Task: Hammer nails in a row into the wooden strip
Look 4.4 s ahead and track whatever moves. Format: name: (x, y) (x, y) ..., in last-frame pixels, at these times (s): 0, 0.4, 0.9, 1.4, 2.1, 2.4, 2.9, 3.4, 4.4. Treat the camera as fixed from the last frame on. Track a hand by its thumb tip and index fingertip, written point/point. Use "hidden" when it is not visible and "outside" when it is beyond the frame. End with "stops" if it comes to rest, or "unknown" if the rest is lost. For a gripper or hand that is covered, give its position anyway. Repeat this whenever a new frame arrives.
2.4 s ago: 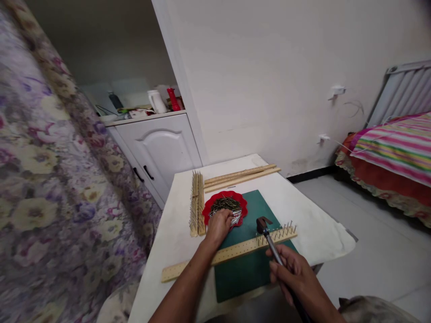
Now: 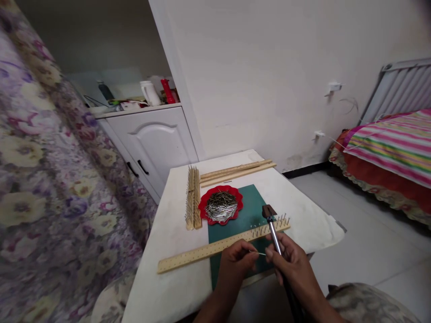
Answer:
claw hammer: (277, 247) (280, 247) (281, 246) (280, 246) (264, 255) (265, 256) (274, 250) (272, 249) (265, 247)
metal nail: (261, 254) (262, 251) (245, 233) (248, 232) (246, 233) (246, 233) (247, 232) (247, 231) hidden
left hand: (258, 255)/(256, 259) (254, 248)/(255, 251) (245, 231)/(247, 236) (247, 232)/(249, 235) (244, 233)/(247, 237) (245, 234)/(247, 237) (246, 234)/(249, 233) (220, 217)/(223, 219) (221, 213)/(222, 215)
right hand: (265, 246)/(268, 240) (269, 244)/(270, 238) (272, 243)/(271, 238) (270, 245)/(269, 241) (256, 257)/(256, 253) (256, 258)/(256, 254) (265, 250)/(265, 245) (264, 250)/(264, 247) (256, 247)/(258, 244)

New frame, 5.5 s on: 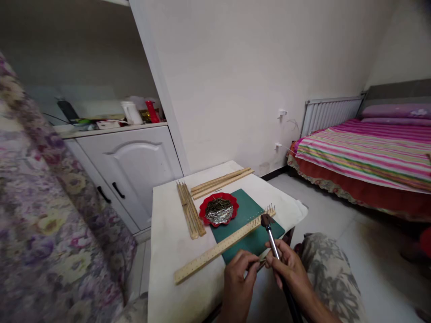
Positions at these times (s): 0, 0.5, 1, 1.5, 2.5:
claw hammer: (276, 255) (283, 249) (285, 243) (277, 240) (266, 238)
metal nail: (263, 260) (247, 235) (249, 224) (250, 225) (248, 228)
left hand: (258, 265)/(262, 267) (248, 236)/(249, 239) (249, 224)/(251, 227) (248, 225)/(251, 229) (247, 227)/(250, 231)
right hand: (267, 255)/(268, 249) (276, 249)/(275, 248) (279, 243)/(278, 243) (272, 240)/(269, 241) (261, 237)/(259, 237)

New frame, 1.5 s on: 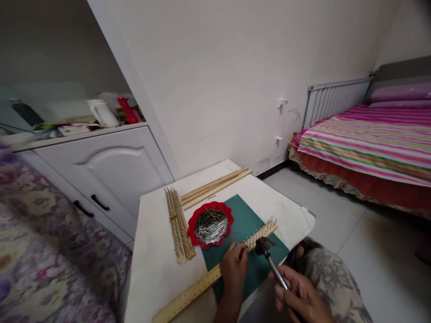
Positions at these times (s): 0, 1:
claw hammer: (280, 280) (266, 277)
right hand: (274, 284)/(270, 278) (259, 279)/(257, 272)

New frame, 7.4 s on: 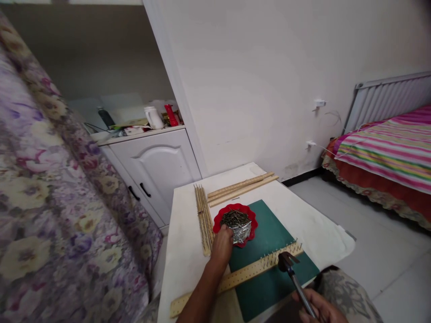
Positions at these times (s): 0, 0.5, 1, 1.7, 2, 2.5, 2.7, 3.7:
claw hammer: hidden hidden hidden (299, 305) (308, 300) (309, 302) (308, 302) (277, 293)
metal nail: hidden hidden (246, 250) (279, 308) (256, 262) stops
left hand: (230, 238)/(233, 239) (231, 237)/(232, 239) (239, 251)/(242, 259) (278, 305)/(276, 306) (254, 263)/(256, 267) stops

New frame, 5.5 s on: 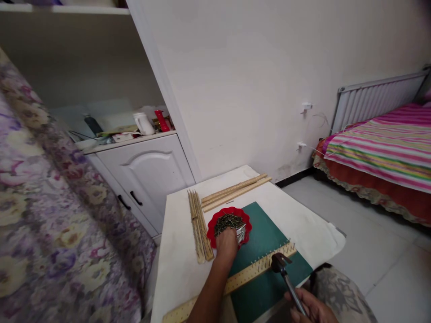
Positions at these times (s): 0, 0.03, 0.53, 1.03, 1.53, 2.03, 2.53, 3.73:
claw hammer: hidden hidden hidden (288, 293) (291, 303) (294, 312) (302, 308) (273, 304)
metal nail: hidden hidden hidden (238, 232) (272, 313) (250, 285) (253, 267) (253, 272)
left hand: (235, 238)/(235, 238) (235, 237)/(235, 238) (232, 236)/(234, 236) (239, 241)/(241, 244) (266, 312)/(265, 317) (255, 292)/(252, 292) (253, 268)/(254, 271) (252, 271)/(255, 279)

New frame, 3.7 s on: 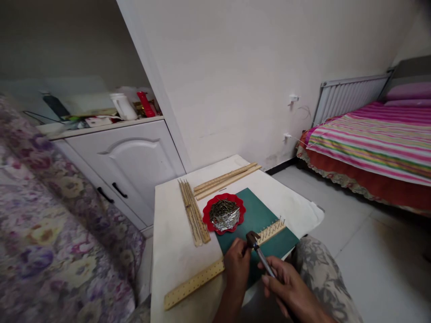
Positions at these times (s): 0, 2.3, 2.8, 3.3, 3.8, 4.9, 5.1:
claw hammer: (269, 269) hidden hidden (281, 269) (283, 274) (297, 281) (298, 279)
metal nail: hidden hidden hidden (237, 223) (271, 289) (245, 245) (245, 242)
left hand: (247, 248)/(250, 254) (231, 221)/(230, 222) (229, 220)/(230, 222) (235, 226)/(238, 229) (268, 290)/(269, 296) (243, 245)/(247, 250) (244, 243)/(247, 245)

